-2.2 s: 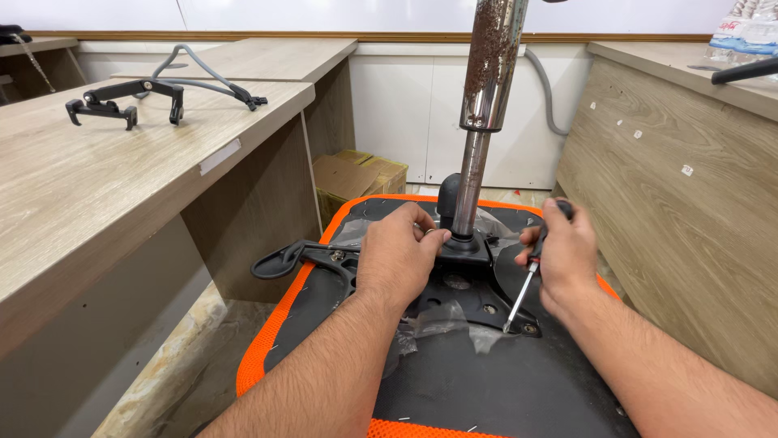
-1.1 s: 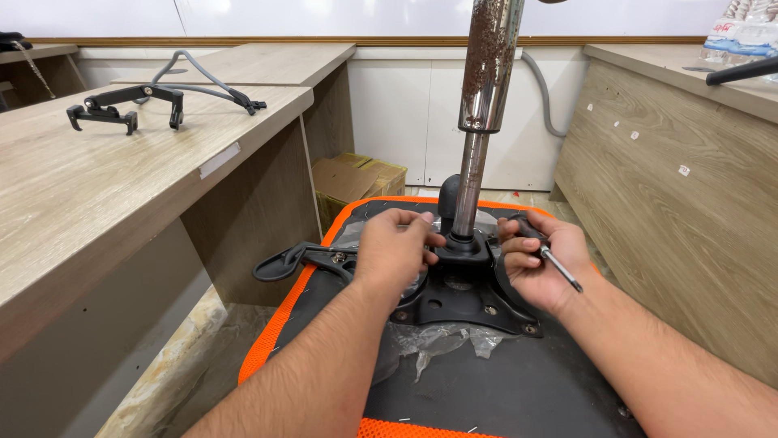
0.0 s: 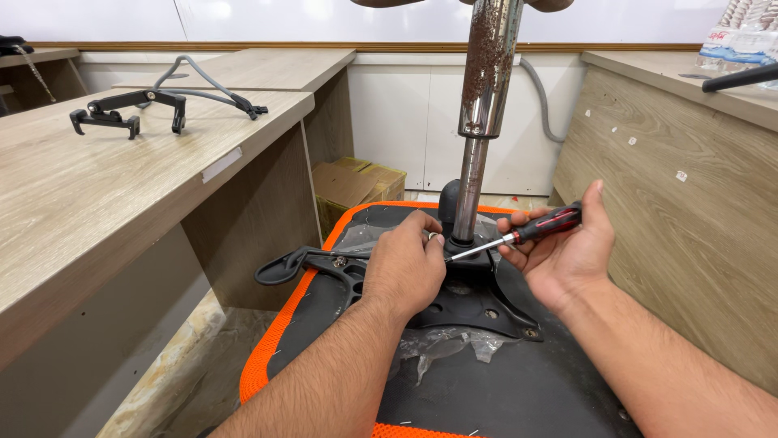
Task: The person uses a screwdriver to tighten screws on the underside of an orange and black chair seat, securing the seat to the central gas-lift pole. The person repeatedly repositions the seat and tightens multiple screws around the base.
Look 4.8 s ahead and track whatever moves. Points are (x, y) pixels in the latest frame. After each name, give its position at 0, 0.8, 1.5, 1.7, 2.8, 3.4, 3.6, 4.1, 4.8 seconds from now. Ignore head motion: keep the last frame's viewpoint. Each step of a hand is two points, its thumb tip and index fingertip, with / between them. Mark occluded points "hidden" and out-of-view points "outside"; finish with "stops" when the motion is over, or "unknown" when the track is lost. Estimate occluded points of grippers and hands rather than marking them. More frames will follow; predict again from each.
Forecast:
red and black screwdriver: (525, 232) (540, 231) (524, 230) (529, 229) (529, 223) (525, 228) (517, 232) (509, 231) (504, 234)
left hand: (436, 240)/(435, 235) (443, 247)/(435, 246) (449, 246)/(446, 250) (452, 255)/(445, 247) (470, 272)/(454, 262) (437, 232)/(429, 230) (440, 236)/(427, 236) (440, 245)/(423, 237) (441, 251)/(426, 242)
right hand: (609, 186)/(542, 215) (613, 189)/(547, 211) (574, 199)/(539, 207) (559, 198)/(540, 206) (536, 192)/(551, 182) (539, 201)/(550, 189) (532, 205)/(541, 193) (525, 211)/(528, 196) (516, 215)/(516, 202)

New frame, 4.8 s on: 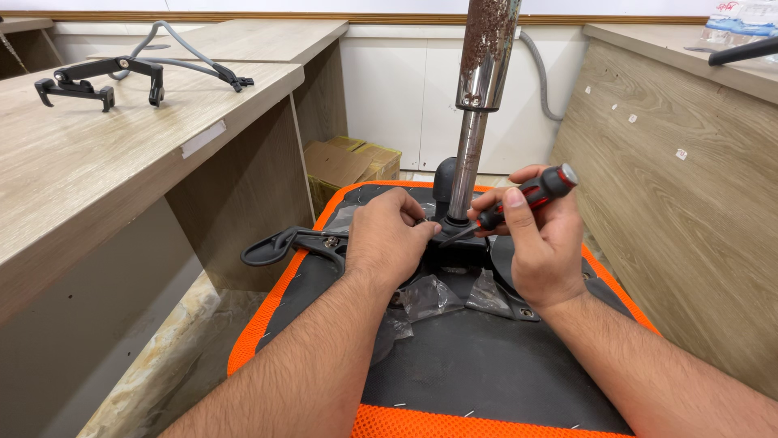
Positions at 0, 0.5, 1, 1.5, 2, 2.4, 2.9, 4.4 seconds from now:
red and black screwdriver: (501, 212) (535, 201) (530, 204) (508, 214) (532, 199) (526, 192) (590, 167) (613, 202)
small metal screw: hidden (446, 240) (446, 245) (448, 249) (442, 231) (424, 220) (431, 220) (436, 220)
left hand: (435, 229)/(420, 221) (461, 254)/(443, 238) (461, 261)/(446, 245) (461, 265)/(450, 245) (456, 244)/(443, 229) (438, 229)/(427, 217) (440, 226)/(434, 215) (448, 225)/(439, 213)
right hand: (513, 191)/(514, 178) (563, 162)/(566, 167) (557, 168)/(558, 166) (513, 195)/(524, 168) (564, 166)/(560, 159) (563, 160)/(547, 171) (612, 115)/(610, 127) (612, 152)/(612, 166)

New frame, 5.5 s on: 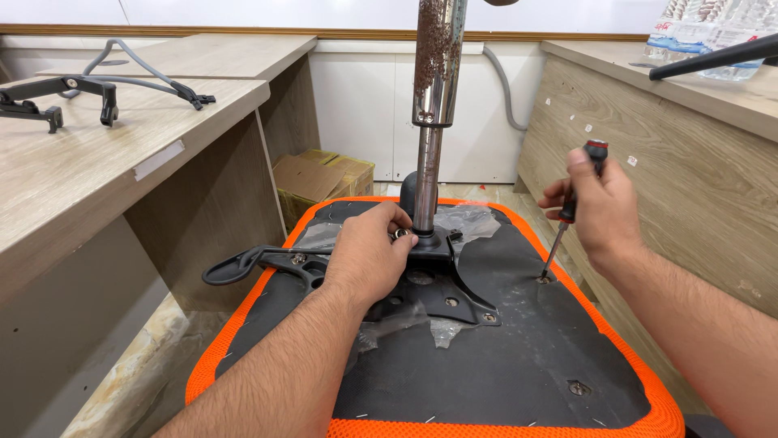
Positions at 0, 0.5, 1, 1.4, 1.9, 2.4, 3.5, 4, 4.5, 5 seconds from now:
red and black screwdriver: (570, 207) (551, 208) (561, 209) (574, 213) (571, 213) (559, 212) stops
right hand: (577, 152)/(572, 170) (543, 164)/(560, 167) (563, 151)/(556, 168) (621, 138)/(575, 170) (620, 141)/(573, 172) (562, 162)/(564, 167) (549, 157)/(546, 169) (533, 157)/(548, 167) (537, 147)/(561, 170) (543, 147)/(559, 171)

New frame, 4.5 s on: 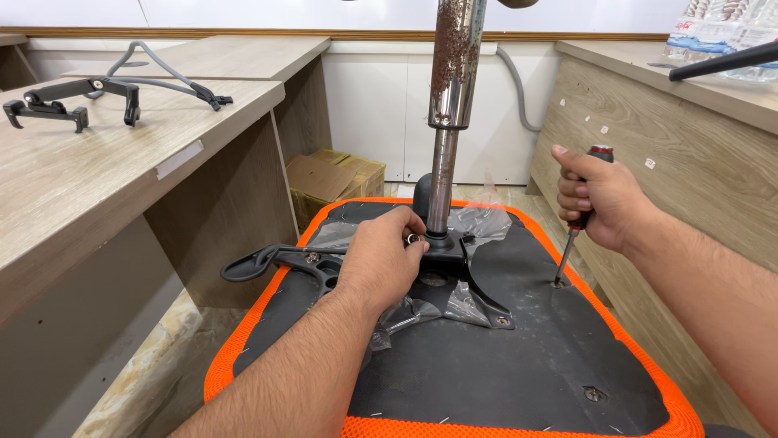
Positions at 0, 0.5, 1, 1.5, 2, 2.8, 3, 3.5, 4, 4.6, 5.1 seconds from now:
red and black screwdriver: (577, 219) (578, 219) (571, 223) (577, 222) (576, 220) (570, 211) (560, 223) (582, 281) (585, 283) (597, 286) (611, 287)
right hand: (556, 149)/(580, 173) (562, 149)/(578, 173) (543, 158)/(573, 181) (552, 159)/(581, 182) (558, 147)/(580, 180) (544, 146)/(567, 172) (515, 150)/(549, 171) (537, 189)/(575, 213) (540, 194)/(579, 215) (600, 147)/(580, 217) (607, 166)/(627, 196)

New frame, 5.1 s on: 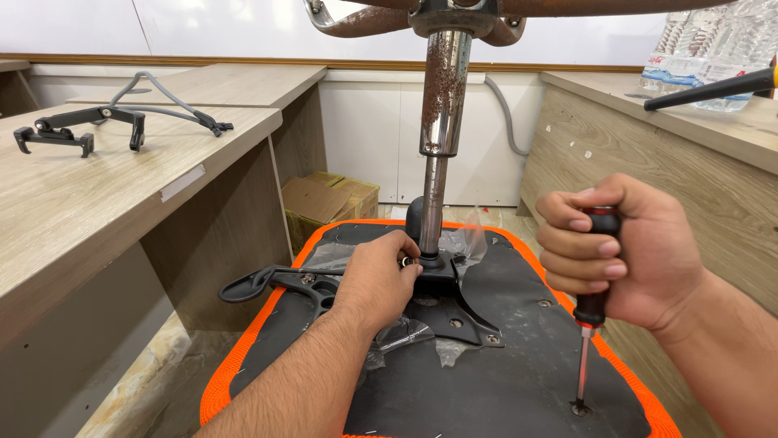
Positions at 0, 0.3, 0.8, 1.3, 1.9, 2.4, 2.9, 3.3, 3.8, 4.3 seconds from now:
red and black screwdriver: (591, 307) (599, 311) (602, 315) (610, 312) (590, 310) (599, 315) (591, 314) (586, 318) (585, 308) (584, 310)
right hand: (583, 195)/(602, 222) (595, 200)/(618, 229) (592, 193)/(643, 235) (611, 195)/(605, 218) (587, 183)/(597, 234) (584, 191)/(609, 233) (580, 201)/(603, 240) (550, 210)/(593, 248) (536, 210)/(580, 239) (537, 206)/(582, 240)

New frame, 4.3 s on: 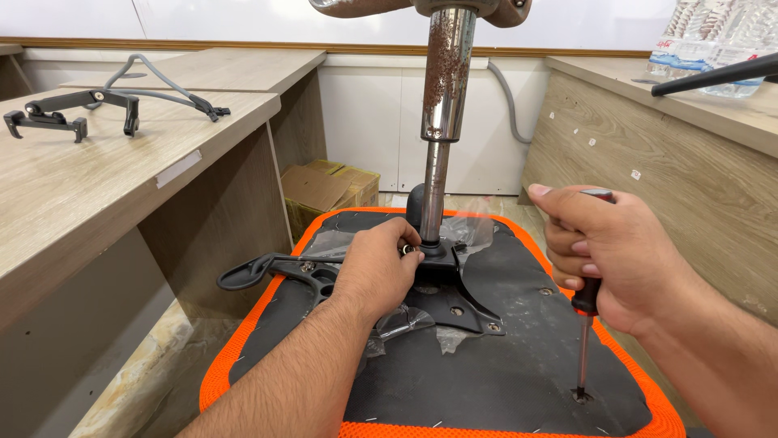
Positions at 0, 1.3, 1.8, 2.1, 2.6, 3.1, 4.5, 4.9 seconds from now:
red and black screwdriver: (586, 296) (553, 220) (481, 258) (472, 255) (458, 242) (452, 241) (450, 230) (511, 219)
black plastic chair armrest: (320, 285) (320, 285) (320, 285) (320, 285) (314, 280) (329, 339) (304, 360) (306, 361)
left hand: (419, 255)/(416, 245) (433, 248)/(411, 244) (422, 241)/(417, 248) (425, 235)/(412, 253) (384, 210)/(376, 219) (335, 215)/(333, 230) (360, 231)/(342, 244) (359, 223)/(340, 232)
right hand: (540, 190)/(585, 225) (584, 112)/(587, 148) (524, 218)/(485, 224) (520, 210)/(479, 238) (499, 212)/(488, 242) (481, 218)/(479, 237) (484, 204)/(477, 226) (546, 186)/(542, 219)

